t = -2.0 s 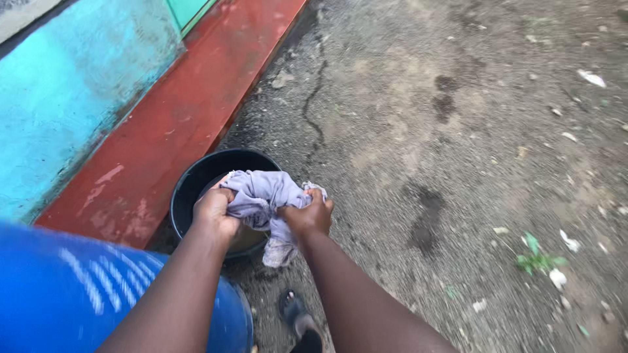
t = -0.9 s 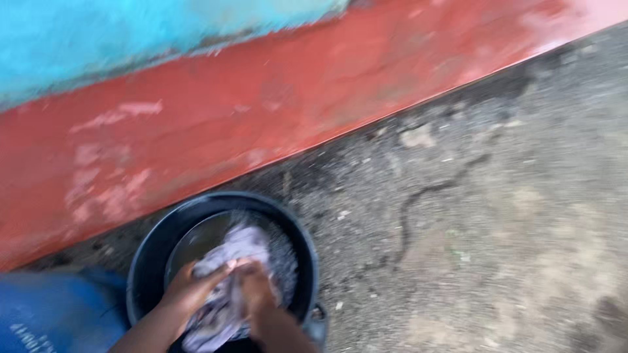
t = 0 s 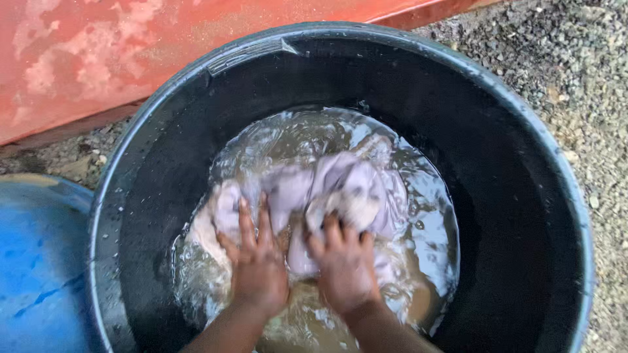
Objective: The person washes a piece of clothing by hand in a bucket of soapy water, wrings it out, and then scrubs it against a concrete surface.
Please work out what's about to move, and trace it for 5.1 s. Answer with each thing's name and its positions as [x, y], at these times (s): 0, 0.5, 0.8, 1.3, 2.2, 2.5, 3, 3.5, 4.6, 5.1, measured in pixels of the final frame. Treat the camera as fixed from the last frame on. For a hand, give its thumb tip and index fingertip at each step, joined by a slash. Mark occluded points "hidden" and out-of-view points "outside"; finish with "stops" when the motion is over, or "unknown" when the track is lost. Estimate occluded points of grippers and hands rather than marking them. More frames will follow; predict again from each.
light purple cloth: [309, 206] [290, 271] [297, 230] [325, 227] outside [207, 227] [256, 308] [285, 263] [235, 337] outside
left hand: [262, 256]/[275, 230] [262, 246]/[271, 257] [251, 216]/[262, 187] [315, 226]/[305, 215] unknown
right hand: [319, 275]/[311, 230] [320, 268]/[342, 257] [344, 239]/[366, 207] [360, 214]/[384, 193] [351, 227]/[290, 257] [310, 266]/[247, 267] outside/[144, 338] [379, 167]/[289, 193] outside [372, 206]/[284, 235]

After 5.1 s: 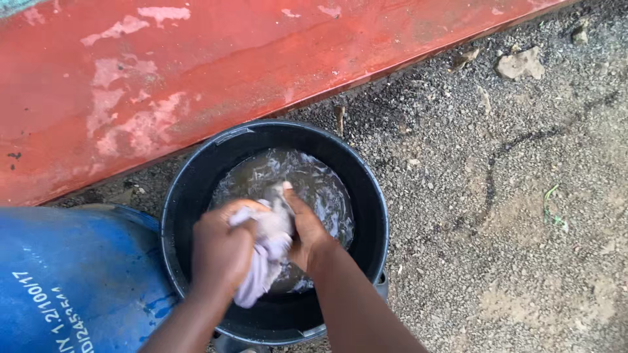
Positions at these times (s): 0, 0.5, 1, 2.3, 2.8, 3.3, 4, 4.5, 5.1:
light purple cloth: [265, 243] [283, 225] [260, 248] [251, 241] [265, 214] [274, 215] [267, 221] [268, 220] [241, 220]
left hand: [246, 225]/[261, 207] [335, 250]/[313, 241] [239, 214]/[236, 221] [248, 200]/[241, 207] [238, 202]/[233, 192] [263, 227]/[255, 189] [250, 226]/[260, 222] [270, 224]/[245, 223] [158, 189]/[174, 159]
right hand: [296, 194]/[270, 207] [285, 207]/[270, 210] [282, 214]/[265, 205] [266, 228]/[258, 219] [276, 244]/[286, 196] [285, 236]/[274, 191] [298, 196]/[284, 220] [287, 196]/[265, 215] [292, 188]/[261, 197]

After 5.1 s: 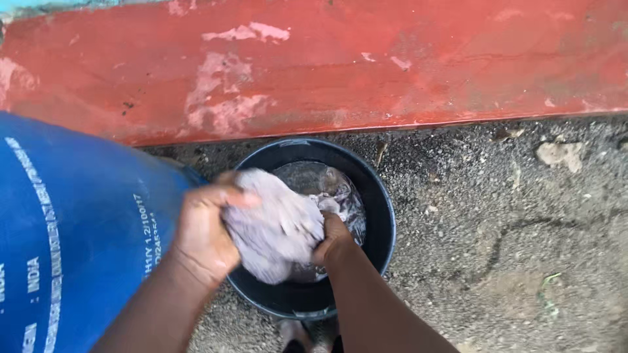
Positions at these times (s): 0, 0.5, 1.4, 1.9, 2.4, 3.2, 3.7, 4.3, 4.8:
light purple cloth: [277, 224] [288, 206] [313, 225] [330, 195] [338, 190] [312, 209] [302, 244] [296, 205] [294, 265]
left hand: [244, 199]/[256, 183] [269, 188]/[266, 199] [282, 217]/[300, 213] [315, 179]/[323, 208] [340, 187]/[343, 200] [314, 196]/[323, 194] [299, 267]/[318, 274] [291, 269]/[277, 269] [322, 233]/[307, 247]
right hand: [316, 207]/[291, 208] [305, 191]/[285, 193] [331, 198]/[322, 211] [327, 181]/[317, 197] [327, 219]/[331, 198] [350, 207]/[327, 200] [309, 212]/[285, 207] [277, 219]/[289, 211] [274, 260]/[294, 252]

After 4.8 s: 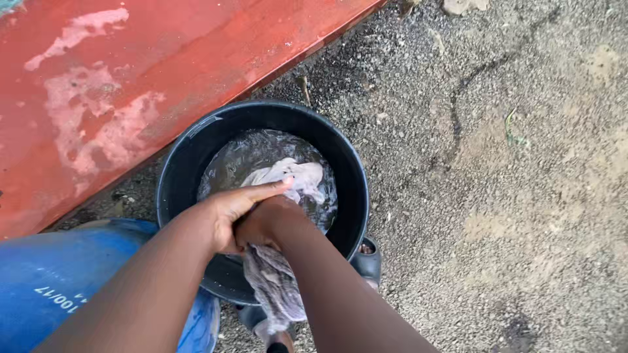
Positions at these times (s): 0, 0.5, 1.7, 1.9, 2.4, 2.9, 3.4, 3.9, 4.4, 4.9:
light purple cloth: [270, 235] [232, 240] [219, 220] [222, 207] [225, 250] [192, 289] [199, 286] outside hidden hidden
left hand: [283, 184]/[277, 210] [227, 193]/[244, 197] [269, 272]/[250, 270] [265, 259]/[234, 263] [205, 215]/[227, 209] [188, 250]/[205, 240] outside/[191, 328] [152, 325]/[132, 204] unknown
right hand: [243, 241]/[266, 222] [256, 210]/[243, 215] [204, 214]/[226, 212] [202, 208]/[220, 193] [183, 225]/[201, 214] [209, 262]/[224, 230] [250, 155]/[221, 160] [264, 141]/[122, 177] unknown

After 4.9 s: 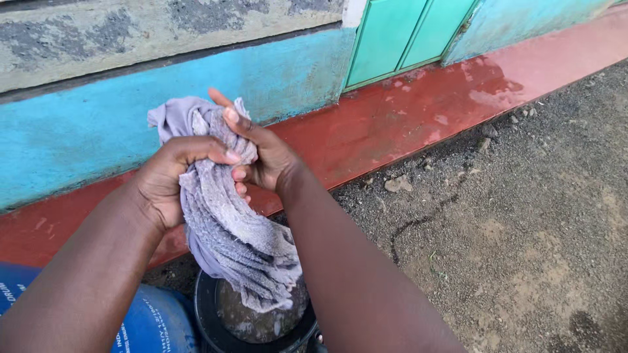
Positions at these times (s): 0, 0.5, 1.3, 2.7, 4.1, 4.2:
light purple cloth: [224, 201] [250, 202] [231, 223] [243, 220] [234, 190] [238, 188]
left hand: [228, 156]/[242, 153] [264, 164]/[279, 166] [253, 217]/[244, 219] [270, 216]/[252, 214] [262, 147]/[256, 150] [261, 158]/[256, 150]
right hand: [231, 113]/[212, 101] [231, 132]/[194, 79] [233, 170]/[228, 162] [243, 168]/[234, 176] [208, 232]/[197, 220] [209, 231]/[205, 209]

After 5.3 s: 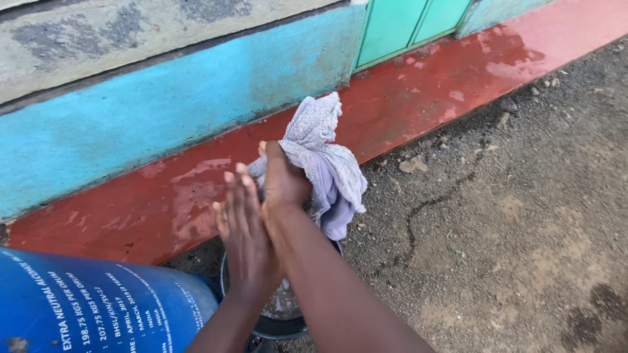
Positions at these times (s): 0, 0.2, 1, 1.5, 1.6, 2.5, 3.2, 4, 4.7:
light purple cloth: [314, 167] [307, 182] [267, 169] [305, 181] [310, 182] [315, 184] [292, 155] [297, 175] [312, 187]
left hand: [287, 233]/[255, 179] [248, 173]/[210, 141] [274, 216]/[279, 201] [303, 180]/[282, 162] [297, 187]/[282, 166] [268, 171]/[239, 133] [276, 210]/[272, 203] [270, 220]/[281, 218] [259, 150]/[249, 115]
right hand: [267, 148]/[262, 150] [270, 150]/[266, 149] [238, 163]/[224, 167] [304, 175]/[266, 175] [305, 173]/[270, 172] [273, 149]/[269, 152] [255, 172]/[254, 156] [274, 159]/[270, 150] [294, 144]/[289, 145]

